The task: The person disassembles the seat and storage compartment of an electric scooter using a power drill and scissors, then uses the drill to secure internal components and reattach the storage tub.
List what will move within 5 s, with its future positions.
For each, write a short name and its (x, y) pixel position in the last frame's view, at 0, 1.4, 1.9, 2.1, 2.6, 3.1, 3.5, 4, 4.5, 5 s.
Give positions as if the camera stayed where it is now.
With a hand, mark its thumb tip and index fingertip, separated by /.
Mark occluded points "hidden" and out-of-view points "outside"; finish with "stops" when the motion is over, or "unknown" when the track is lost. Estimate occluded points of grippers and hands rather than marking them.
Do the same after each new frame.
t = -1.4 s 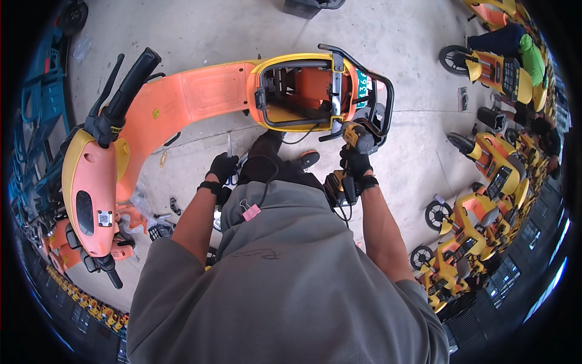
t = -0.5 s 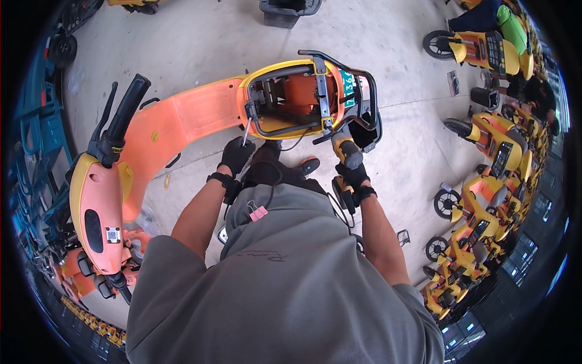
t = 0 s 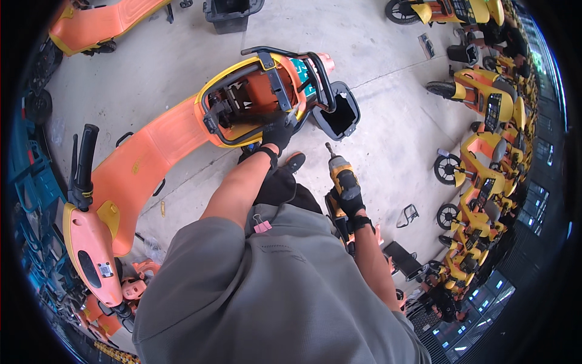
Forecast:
yellow and black power drill: (342, 177) (360, 212) (339, 170) (319, 148) (313, 134) (313, 132) (311, 137) (315, 138) stops
blue-handled scissors: (289, 118) (317, 128) (208, 192) (213, 200) (205, 176) (205, 159) (207, 159) (207, 154) (207, 153) (204, 150)
left hand: (291, 123)/(288, 116) (319, 132)/(315, 131) (216, 195)/(218, 198) (222, 204)/(221, 206) (212, 173)/(210, 177) (212, 160)/(210, 164) (212, 162)/(211, 167) (212, 155)/(212, 162) stops
right hand: (331, 190)/(336, 180) (348, 220)/(348, 220) (335, 183)/(337, 173) (317, 162)/(318, 149) (308, 150)/(313, 141) (304, 146)/(308, 141) (305, 150)/(308, 142) (311, 152)/(314, 140) stops

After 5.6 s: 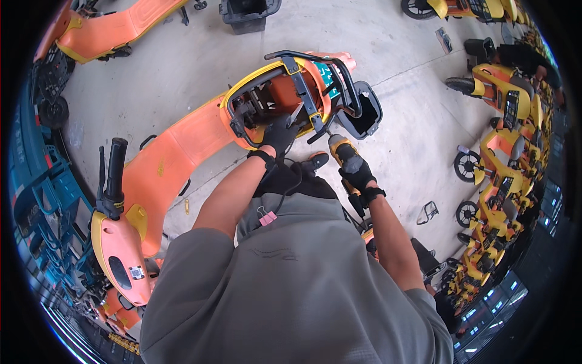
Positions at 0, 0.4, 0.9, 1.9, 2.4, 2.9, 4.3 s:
yellow and black power drill: (346, 157) (364, 205) (368, 227) (350, 153) (331, 88) stops
blue-handled scissors: (291, 122) (312, 116) (338, 132) (224, 176) (228, 133) (235, 129) (235, 130)
left hand: (297, 127)/(293, 123) (313, 119)/(308, 114) (339, 136)/(334, 130) (228, 174)/(228, 179) (232, 131)/(230, 134) (240, 127)/(240, 135) (240, 128)/(239, 136)
right hand: (342, 166)/(342, 162) (356, 216)/(358, 212) (356, 231)/(360, 228) (348, 167)/(348, 158) (318, 102)/(320, 103) (317, 104)/(319, 104) (318, 106)/(318, 99)

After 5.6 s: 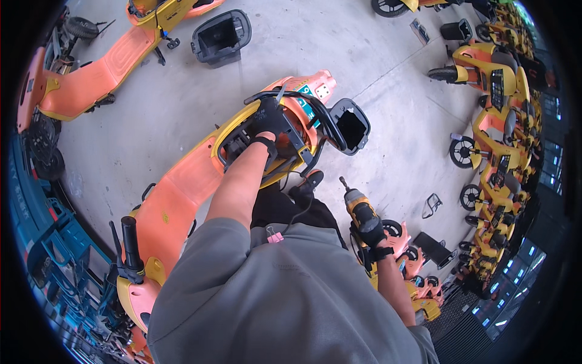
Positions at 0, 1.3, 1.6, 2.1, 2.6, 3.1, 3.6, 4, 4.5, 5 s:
yellow and black power drill: (359, 209) (370, 217) (371, 203) (368, 201) (367, 205) (365, 206) (365, 207) (366, 207) (365, 208) (362, 205)
blue-handled scissors: (276, 102) (302, 152) (269, 168) (269, 170) (273, 176) (270, 173) (280, 175) (287, 173) (286, 178) (277, 185)
left hand: (281, 106)/(276, 104) (309, 163)/(304, 162) (272, 164)/(269, 165) (276, 167)/(273, 169) (281, 169)/(277, 170) (276, 173)/(271, 170) (283, 174)/(276, 171) (288, 171)/(283, 169) (287, 175)/(284, 173) (282, 182)/(282, 181)
right hand: (354, 224)/(354, 217) (363, 226)/(364, 222) (369, 214)/(367, 211) (365, 207)/(364, 202) (362, 213)/(361, 209) (360, 213)/(359, 210) (360, 211)/(360, 208) (360, 212)/(360, 209) (359, 215)/(359, 212) (356, 215)/(356, 212)

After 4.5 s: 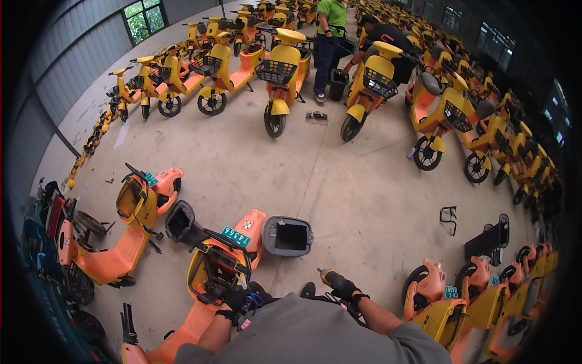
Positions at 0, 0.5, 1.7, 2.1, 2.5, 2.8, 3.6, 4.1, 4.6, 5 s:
yellow and black power drill: (333, 280) (329, 280) (315, 277) (257, 265) (231, 249) (226, 250) (236, 253) (232, 252) (235, 252) (239, 250)
blue-handled scissors: (248, 292) (239, 298) (225, 321) (223, 332) (221, 321) (214, 312) (206, 303) (204, 302) (203, 304) (196, 298)
left hand: (245, 289)/(247, 290) (241, 294)/(243, 295) (235, 321)/(235, 323) (233, 330)/(234, 332) (224, 318)/(226, 321) (216, 306)/(219, 310) (209, 296)/(212, 303) (208, 296)/(210, 303) (208, 297)/(209, 304) (201, 292)/(201, 297)
right hand: (329, 289)/(333, 287) (328, 291)/(332, 289) (319, 291)/(322, 285) (259, 276)/(253, 266) (230, 262)/(232, 260) (226, 263)/(227, 260) (234, 264)/(236, 257) (232, 265)/(231, 261) (233, 264)/(233, 260) (237, 263)/(239, 257)

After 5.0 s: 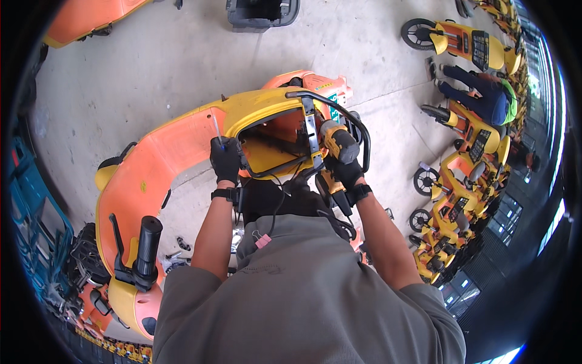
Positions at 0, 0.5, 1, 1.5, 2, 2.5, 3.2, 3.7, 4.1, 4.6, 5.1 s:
yellow and black power drill: (338, 148) (346, 182) (349, 202) (351, 212) (337, 229) (339, 245) (350, 247) (387, 212) (413, 173) (424, 135) (432, 81)
blue-handled scissors: (220, 139) (303, 101) (286, 118) (336, 174) (318, 142) (314, 125) (344, 137) (364, 146) (396, 135) (392, 98) (378, 65)
gray plastic storage tub: (354, 130) (354, 130) (354, 130) (354, 130) (354, 130) (354, 130) (358, 146) (401, 138) (429, 119) (426, 79) (421, 37)
left hand: (235, 138)/(229, 142) (306, 112)/(302, 107) (295, 120)/(285, 112) (339, 184)/(334, 180) (321, 151)/(315, 149) (315, 134)/(310, 131) (331, 144)/(325, 139) (380, 135)/(373, 133) (409, 115)/(404, 113) (402, 76)/(396, 74) (379, 51)/(374, 53)
right hand: (326, 160)/(328, 149) (335, 199)/(340, 188) (339, 213)/(343, 206) (346, 219)/(346, 216) (331, 236)/(331, 234) (331, 247)/(331, 247) (345, 248)/(344, 248) (388, 217)/(388, 216) (409, 172)/(408, 170) (419, 132)/(418, 130) (432, 86)/(430, 84)

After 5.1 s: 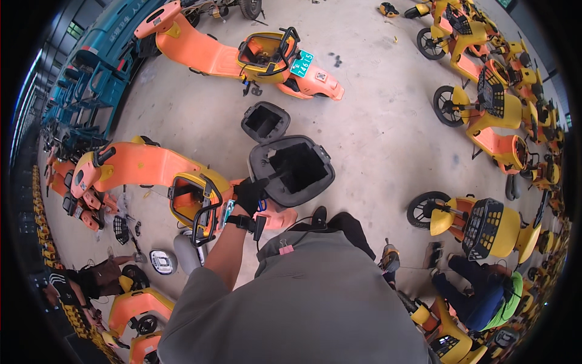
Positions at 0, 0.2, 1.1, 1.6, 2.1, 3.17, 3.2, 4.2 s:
yellow and black power drill: (389, 258) (397, 225) (373, 127) (371, 139) (361, 132) (326, 208) (327, 208) (327, 220)
blue-handled scissors: (261, 189) (230, 182) (182, 161) (172, 139) (178, 106) (261, 111) (267, 111) (308, 121)
gray plastic storage tub: (292, 170) (262, 145) (215, 113) (211, 93) (212, 71) (284, 111) (289, 112) (339, 124)
left hand: (265, 178)/(266, 180) (233, 168)/(234, 178) (181, 149)/(188, 154) (175, 128)/(181, 131) (186, 99)/(186, 103) (267, 117)/(270, 115) (273, 118)/(275, 116) (313, 125)/(308, 126)
right hand: (385, 264)/(387, 261) (389, 226)/(390, 223) (373, 140)/(375, 137) (363, 143)/(365, 140) (354, 142)/(360, 143) (312, 210)/(318, 211) (314, 210)/(320, 211) (313, 215)/(316, 219)

